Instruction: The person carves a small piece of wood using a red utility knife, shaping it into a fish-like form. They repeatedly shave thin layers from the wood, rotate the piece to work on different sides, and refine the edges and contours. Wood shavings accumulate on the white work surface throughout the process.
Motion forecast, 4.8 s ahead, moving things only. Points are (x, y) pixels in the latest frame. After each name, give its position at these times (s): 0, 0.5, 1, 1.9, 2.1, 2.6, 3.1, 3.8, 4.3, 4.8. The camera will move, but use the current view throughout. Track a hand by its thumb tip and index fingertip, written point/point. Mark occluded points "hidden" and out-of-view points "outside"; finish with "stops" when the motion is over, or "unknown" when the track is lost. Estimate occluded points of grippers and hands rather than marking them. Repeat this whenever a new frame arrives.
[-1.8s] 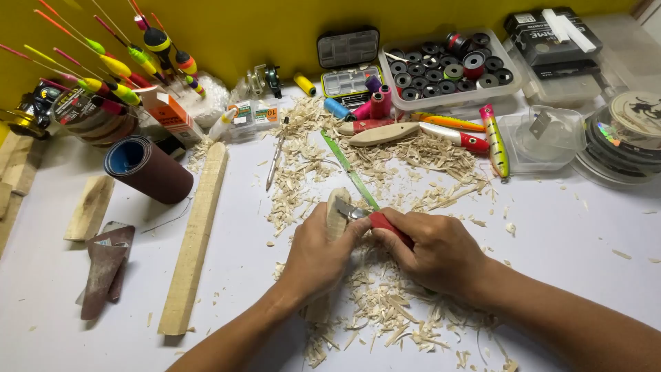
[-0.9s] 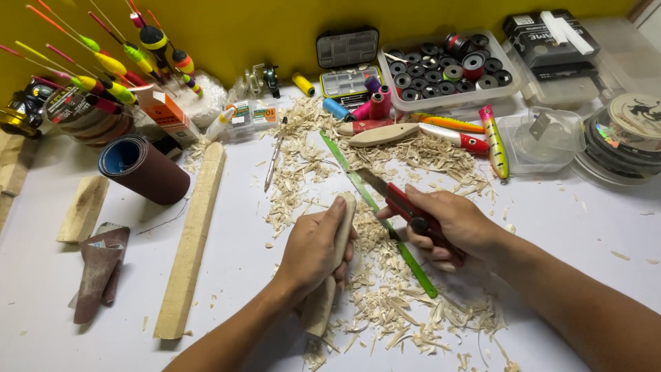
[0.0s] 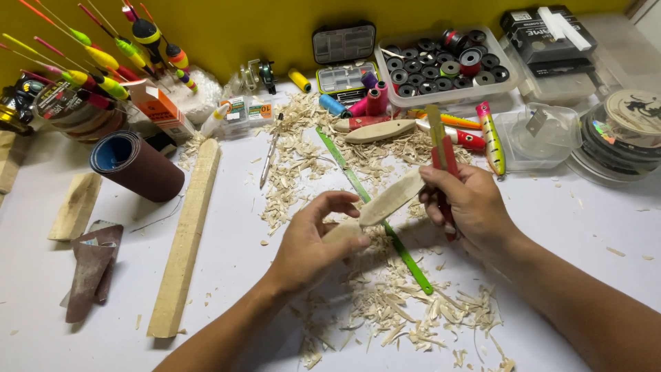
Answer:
partly carved fish-shaped wood piece: (374, 213) (342, 224) (326, 207) (342, 219) stops
red utility knife: (443, 165) (409, 196) (394, 210) (384, 227) stops
left hand: (366, 243)/(355, 197) (324, 191)/(282, 172) (345, 211)/(360, 207) (384, 240)/(367, 223) (378, 235)/(368, 214) (370, 228)/(367, 232) (370, 228)/(369, 223) (379, 234)/(357, 245) (379, 232)/(351, 255) (375, 225)/(354, 260)
right hand: (423, 166)/(426, 182) (387, 230)/(380, 221) (371, 234)/(365, 233) (374, 239)/(401, 239) (372, 239)/(402, 238) (374, 238)/(399, 236) (373, 240)/(400, 239) (374, 239)/(393, 238) stops

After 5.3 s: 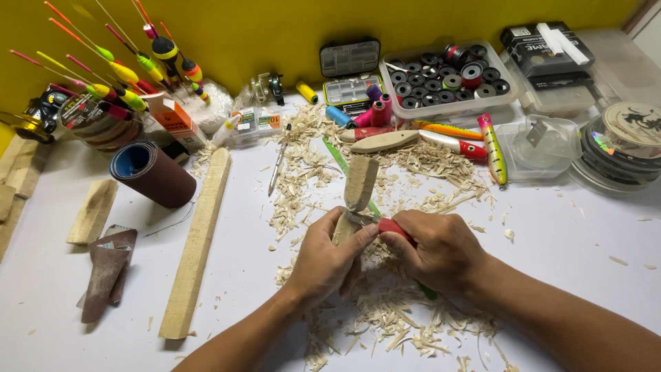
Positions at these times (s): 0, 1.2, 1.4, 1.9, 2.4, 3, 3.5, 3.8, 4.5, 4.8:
left hand: (377, 224)/(369, 235) (405, 253)/(372, 212) (393, 250)/(372, 232) (382, 244)/(377, 227) (377, 239)/(373, 237) (375, 234)/(372, 236) (374, 230)/(364, 244) (371, 230)/(367, 248) (364, 246)/(365, 239) (365, 260)/(366, 250)
right hand: (383, 232)/(395, 236) (378, 233)/(393, 241) (381, 238)/(395, 239) (380, 247)/(404, 247) (380, 250)/(404, 248) (380, 246)/(402, 241) (378, 237)/(397, 245) (377, 238)/(398, 242) (385, 222)/(399, 242) (384, 224)/(401, 247)

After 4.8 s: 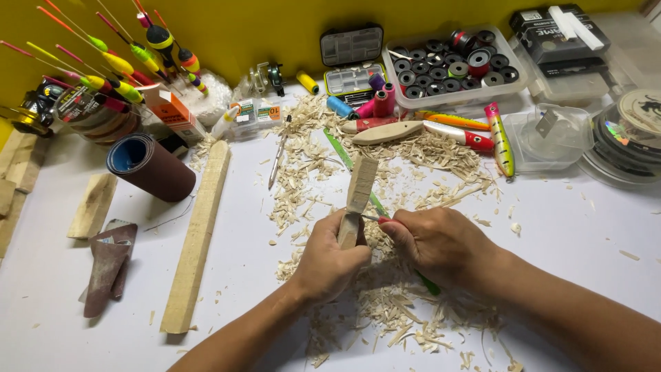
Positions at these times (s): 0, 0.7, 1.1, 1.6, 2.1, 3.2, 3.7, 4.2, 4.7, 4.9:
left hand: (367, 255)/(367, 245) (373, 247)/(363, 246) (367, 248)/(362, 246) (368, 248)/(370, 244) (371, 250)/(364, 243) (380, 250)/(388, 227) (383, 233)/(386, 235) (392, 222)/(372, 240) (397, 224)/(373, 237) (400, 241)/(369, 243)
right hand: (386, 218)/(404, 241) (385, 220)/(397, 238) (383, 224)/(397, 236) (385, 227)/(401, 240) (378, 233)/(398, 231) (383, 245)/(407, 238) (386, 243)/(411, 237) (390, 207)/(415, 257) (386, 213)/(405, 244) (388, 215)/(407, 256)

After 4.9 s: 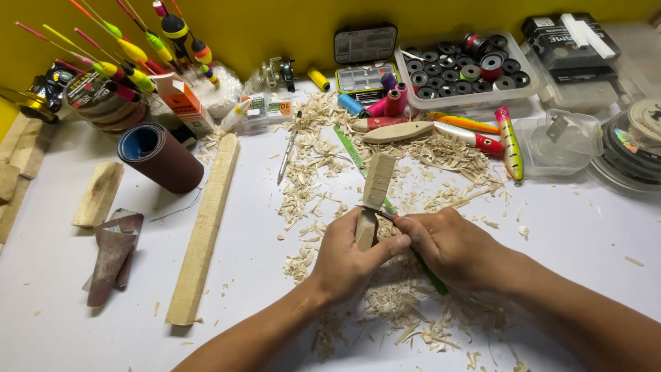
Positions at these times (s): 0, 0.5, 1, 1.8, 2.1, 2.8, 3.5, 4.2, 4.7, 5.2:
partly carved fish-shaped wood piece: (367, 219) (363, 215) (363, 214) (395, 240) (412, 230) (362, 189) (366, 192) (358, 200) (358, 208) (359, 211)
red utility knife: (401, 221) (406, 224) (405, 220) (448, 180) (465, 169) (413, 204) (412, 208) (412, 210) (406, 221) (401, 223)
left hand: (415, 238)/(383, 239) (386, 242)/(379, 236) (376, 246)/(379, 236) (396, 266)/(417, 264) (420, 278)/(416, 269) (390, 220)/(390, 213) (390, 224)/(390, 219) (370, 238)/(372, 212) (398, 235)/(383, 200) (398, 234)/(386, 188)
right hand: (401, 212)/(418, 254) (400, 219)/(421, 242) (396, 219)/(416, 227) (419, 180)/(439, 204) (445, 165)/(439, 192) (415, 203)/(396, 191) (410, 208)/(394, 199) (411, 219)/(400, 212) (407, 232)/(399, 216) (402, 235)/(389, 205)

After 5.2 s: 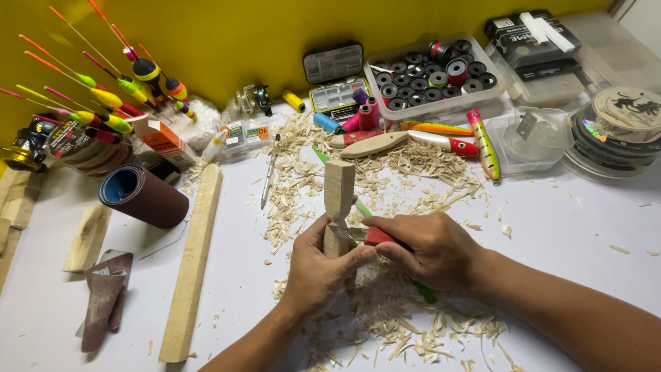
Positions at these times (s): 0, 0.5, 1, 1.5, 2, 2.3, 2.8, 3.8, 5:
red utility knife: (378, 237) (380, 235) (379, 237) (377, 229) (378, 229) (381, 233) (382, 234) (398, 221) (384, 232)
left hand: (373, 249)/(362, 203) (367, 240)/(369, 219) (368, 238)/(371, 222) (363, 233)/(357, 228) (369, 233)/(362, 241) (373, 235)/(367, 240) (375, 234)/(360, 250) (385, 248)/(361, 242) (365, 234)/(357, 241)
right hand: (380, 249)/(366, 219) (380, 246)/(371, 216) (373, 250)/(370, 213) (376, 240)/(374, 234) (378, 233)/(377, 238) (376, 241)/(384, 249) (379, 241)/(391, 253) (397, 234)/(396, 236) (373, 246)/(402, 240)

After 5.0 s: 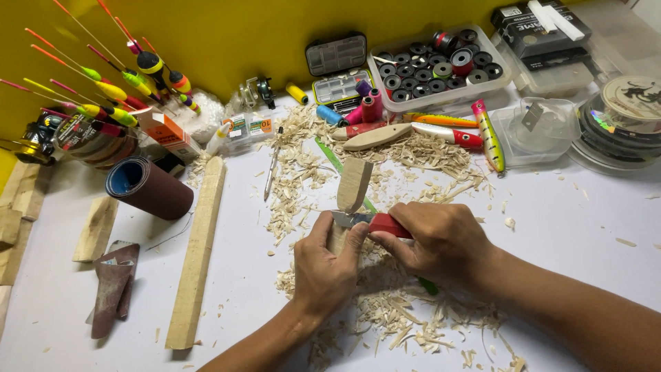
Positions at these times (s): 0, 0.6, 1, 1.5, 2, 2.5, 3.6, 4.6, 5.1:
red utility knife: (385, 224) (385, 224) (384, 224) (386, 224) (384, 226) (385, 223) (381, 232) (372, 234) (381, 226)
left hand: (366, 226)/(358, 233) (365, 224)/(362, 210) (365, 224)/(367, 219) (367, 223)/(367, 217) (366, 224)/(361, 228) (369, 226)/(367, 211) (364, 226)/(366, 211) (355, 223)/(356, 223) (363, 226)/(366, 216)
right hand: (374, 238)/(403, 232) (378, 233)/(396, 235) (375, 237)/(402, 231) (377, 235)/(399, 234) (374, 239)/(399, 232) (376, 235)/(397, 232) (373, 246)/(398, 238) (364, 248)/(388, 243) (372, 239)/(397, 229)

